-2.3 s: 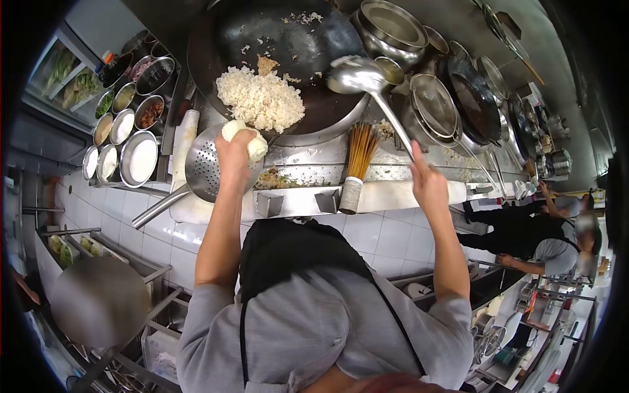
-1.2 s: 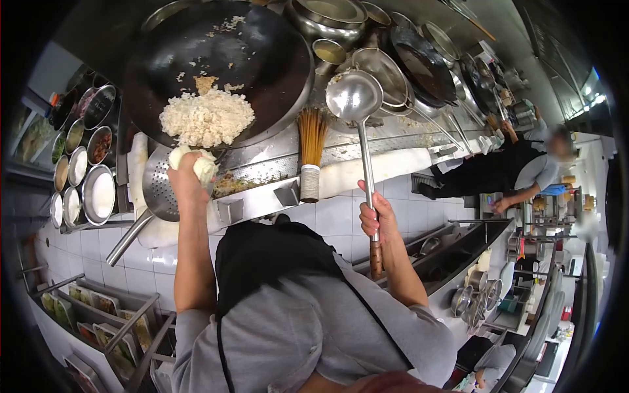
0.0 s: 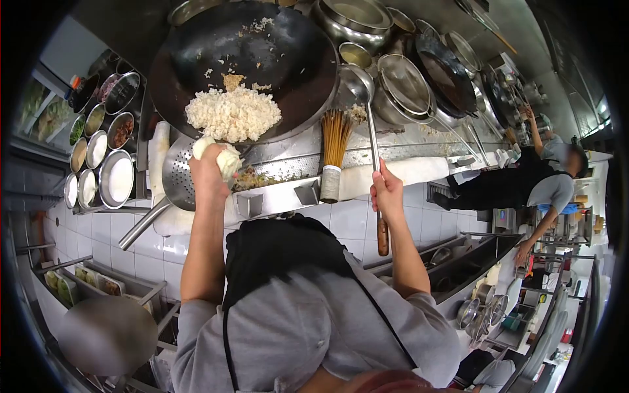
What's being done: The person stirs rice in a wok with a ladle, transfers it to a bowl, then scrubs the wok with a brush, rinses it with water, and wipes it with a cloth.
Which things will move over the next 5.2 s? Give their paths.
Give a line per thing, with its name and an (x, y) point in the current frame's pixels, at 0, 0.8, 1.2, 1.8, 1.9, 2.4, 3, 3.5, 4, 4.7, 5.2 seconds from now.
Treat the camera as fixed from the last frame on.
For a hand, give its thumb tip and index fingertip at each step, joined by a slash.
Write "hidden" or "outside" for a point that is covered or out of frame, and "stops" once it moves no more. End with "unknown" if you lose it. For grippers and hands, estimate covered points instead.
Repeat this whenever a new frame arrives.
large black wok: (243, 71) (245, 74) (253, 57) (258, 59) stops
steel ladle with wooden handle: (374, 147) (375, 136) (366, 119) (338, 110) (333, 112) (309, 115) (309, 135) (276, 103) (273, 117) (314, 95) (380, 74)
folded pale yellow cloth: (220, 157) (220, 158) (238, 118) (294, 180) (291, 177) (278, 189) (279, 211) (210, 191) (204, 188) (270, 192) (304, 190)
bamboo wok brush: (334, 155) (334, 155) (334, 155) (334, 155) (334, 155) (363, 155) (361, 100) (387, 122) (379, 138) (351, 146) (338, 143)
heap of fried rice: (233, 114) (234, 114) (244, 90) (250, 88) stops
left hand: (222, 143)/(224, 146) (222, 144)/(225, 146) (239, 107)/(240, 109) (291, 160)/(319, 157) (294, 167)/(309, 162) (295, 189)/(286, 172) (296, 214)/(277, 187) (213, 199)/(213, 177) (205, 196)/(210, 175) (280, 196)/(281, 171) (315, 189)/(321, 156)
right hand: (375, 174)/(378, 160) (378, 165)/(380, 152) (365, 151)/(359, 147) (319, 128)/(316, 121) (322, 129)/(315, 132) (362, 183)/(373, 163) (353, 132)/(370, 115) (388, 150)/(394, 133) (385, 155)/(385, 138) (346, 166)/(353, 152) (351, 136)/(354, 123)

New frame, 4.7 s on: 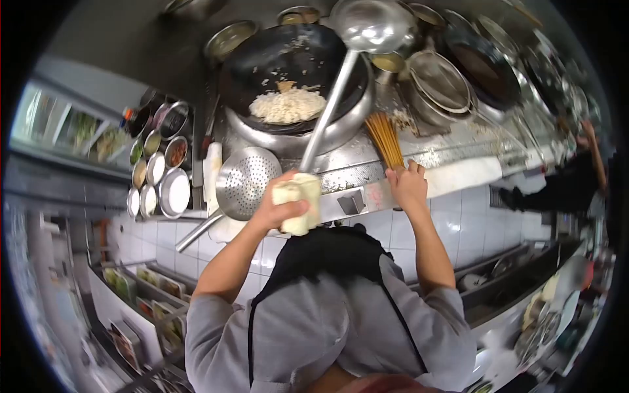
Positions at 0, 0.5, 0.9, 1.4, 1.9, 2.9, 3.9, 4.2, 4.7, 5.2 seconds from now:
large black wok: (293, 77) (293, 77) (291, 77) (295, 76) (293, 78) (295, 82) (299, 74) (299, 99) (300, 96) (416, 188)
steel ladle with wooden handle: (329, 108) (390, 74) (325, 90) (338, 105) (350, 91) (337, 143) (343, 122) (341, 164) (324, 199) (370, 346)
folded pale yellow cloth: (298, 202) (329, 199) (274, 133) (290, 132) (287, 133) (289, 139) (297, 170) (271, 184) (255, 184) (292, 218)
bamboo wok brush: (389, 152) (365, 151) stops
heap of fried rice: (288, 105) (288, 105) (287, 104) (309, 91) (304, 82) (284, 91) (289, 65) (277, 126) (285, 123) (411, 252)
left hand: (306, 206)/(310, 183) (335, 198)/(346, 165) (264, 117)/(278, 122) (286, 119)/(290, 122) (283, 116)/(290, 124) (280, 125)/(288, 126) (299, 162)/(291, 152) (274, 171)/(278, 169) (257, 174)/(258, 171) (305, 212)/(311, 212)
right hand: (386, 173)/(393, 158) (372, 143)/(376, 129) (336, 112)/(335, 98) (374, 143)/(361, 106) (364, 126)/(367, 104) (376, 178)/(362, 143) (347, 137)/(344, 134) (366, 170)/(342, 173) (337, 219)/(321, 212) (360, 361)/(359, 344)

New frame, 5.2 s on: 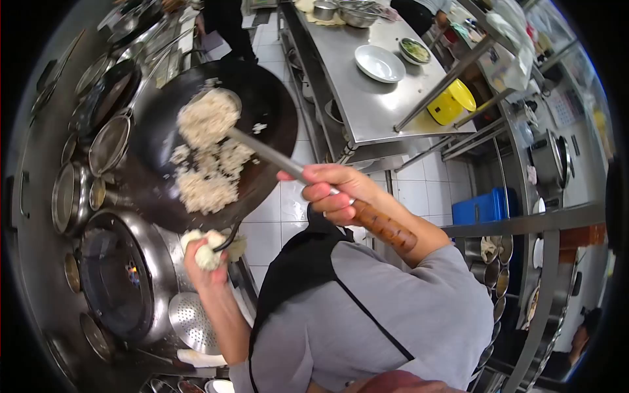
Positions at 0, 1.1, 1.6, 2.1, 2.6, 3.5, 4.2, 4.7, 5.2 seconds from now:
large black wok: (210, 145) (291, 64) (308, 22) outside outside outside outside outside outside
steel ladle with wooden handle: (287, 165) (405, 81) (386, 70) (385, 46) (389, 52) (359, 7) (388, 45) (397, 49) (401, 58)
folded pale yellow cloth: (206, 250) (250, 121) (274, 69) (308, 27) (315, 17) stops
heap of fried rice: (208, 147) (280, 89) (297, 49) (352, 31) (387, 46) stops
left hand: (200, 238)/(201, 234) (251, 109)/(253, 110) (277, 59)/(277, 60) (311, 19)/(310, 19) (318, 10)/(316, 10) (322, 11)/(319, 9) (319, 5)/(318, 4) stops
right hand: (309, 171)/(287, 176) (399, 107)/(410, 92) (381, 101)/(389, 88) (395, 72)/(400, 57) (394, 74)/(401, 63) (365, 24)/(369, 19) (393, 66)/(399, 54) (397, 69)/(405, 62) (405, 81)/(412, 71)

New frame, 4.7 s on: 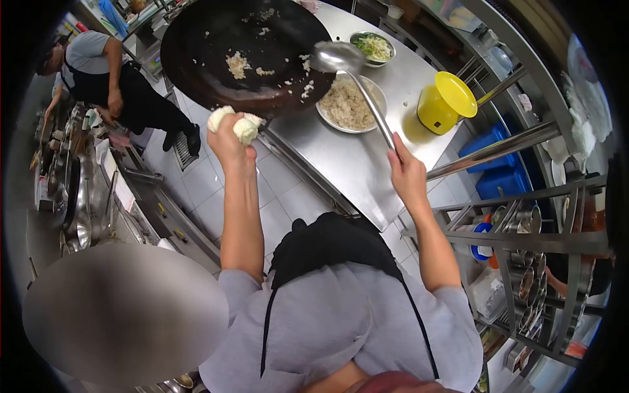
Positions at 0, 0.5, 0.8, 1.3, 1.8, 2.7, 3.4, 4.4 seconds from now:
large black wok: (248, 53) (256, 59) (253, 54) (250, 59) (251, 64) (226, 356) outside outside
steel ladle with wooden handle: (377, 116) (385, 123) (348, 104) (414, 136) (394, 152) (292, 315) outside outside
folded pale yellow cloth: (240, 126) (245, 126) (243, 122) (229, 125) (233, 138) outside outside outside
left hand: (236, 113)/(229, 110) (242, 113)/(237, 111) (239, 108)/(234, 105) (226, 112)/(222, 109) (230, 124)/(224, 122) outside outside outside
right hand: (392, 153)/(396, 133) (406, 163)/(408, 142) (371, 140)/(371, 120) (423, 187)/(431, 166) (401, 179)/(394, 171) (343, 310)/(323, 312) outside outside

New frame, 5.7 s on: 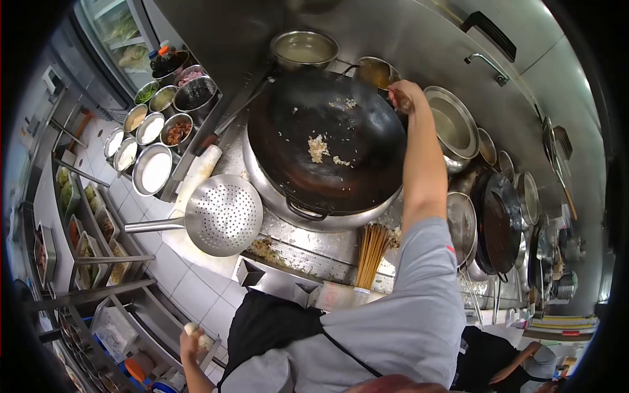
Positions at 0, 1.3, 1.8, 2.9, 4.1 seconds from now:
steel ladle with wooden handle: (385, 90) (302, 224) (226, 182) (227, 174) (229, 179)
folded pale yellow cloth: (199, 338) (268, 292) (202, 272) (193, 233) (186, 230)
bamboo wok brush: (371, 261) (371, 261) (368, 261) (388, 147) (393, 141)
left hand: (201, 330)/(200, 330) (271, 306)/(285, 269) (207, 280)/(206, 258) (197, 242)/(192, 226) (193, 234)/(187, 219)
right hand: (388, 87)/(391, 90) (300, 231)/(291, 226) (360, 275)/(370, 267) (385, 210)/(407, 178) (402, 191)/(416, 166)

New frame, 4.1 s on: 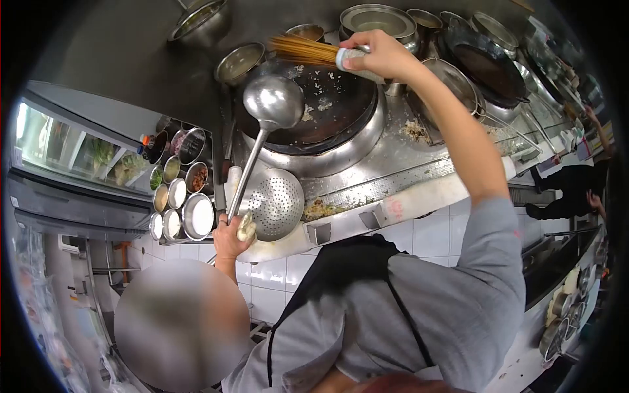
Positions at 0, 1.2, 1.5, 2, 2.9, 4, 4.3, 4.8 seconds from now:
steel ladle with wooden handle: (250, 165) (236, 158) (241, 163) (269, 170) (288, 178) (400, 167) stops
folded pale yellow cloth: (246, 228) (252, 229) (252, 239) (257, 251) (277, 256) (365, 165) (343, 157) (338, 160)
bamboo wok brush: (324, 55) (335, 103) (292, 89) (333, 83) (415, 133) (348, 91) (284, 108) (273, 92)
left hand: (253, 229)/(241, 219) (254, 231)/(250, 215) (256, 244)/(253, 220) (239, 249)/(269, 238) (277, 262)/(283, 233) (373, 169)/(357, 154) (345, 165)/(335, 150) (337, 170)/(330, 154)
right hand: (346, 70)/(343, 52) (358, 114)/(357, 99) (350, 113)/(343, 81) (353, 117)/(358, 95) (418, 167)/(430, 152) (385, 115)/(375, 88) (302, 111)/(300, 101) (287, 94)/(293, 86)

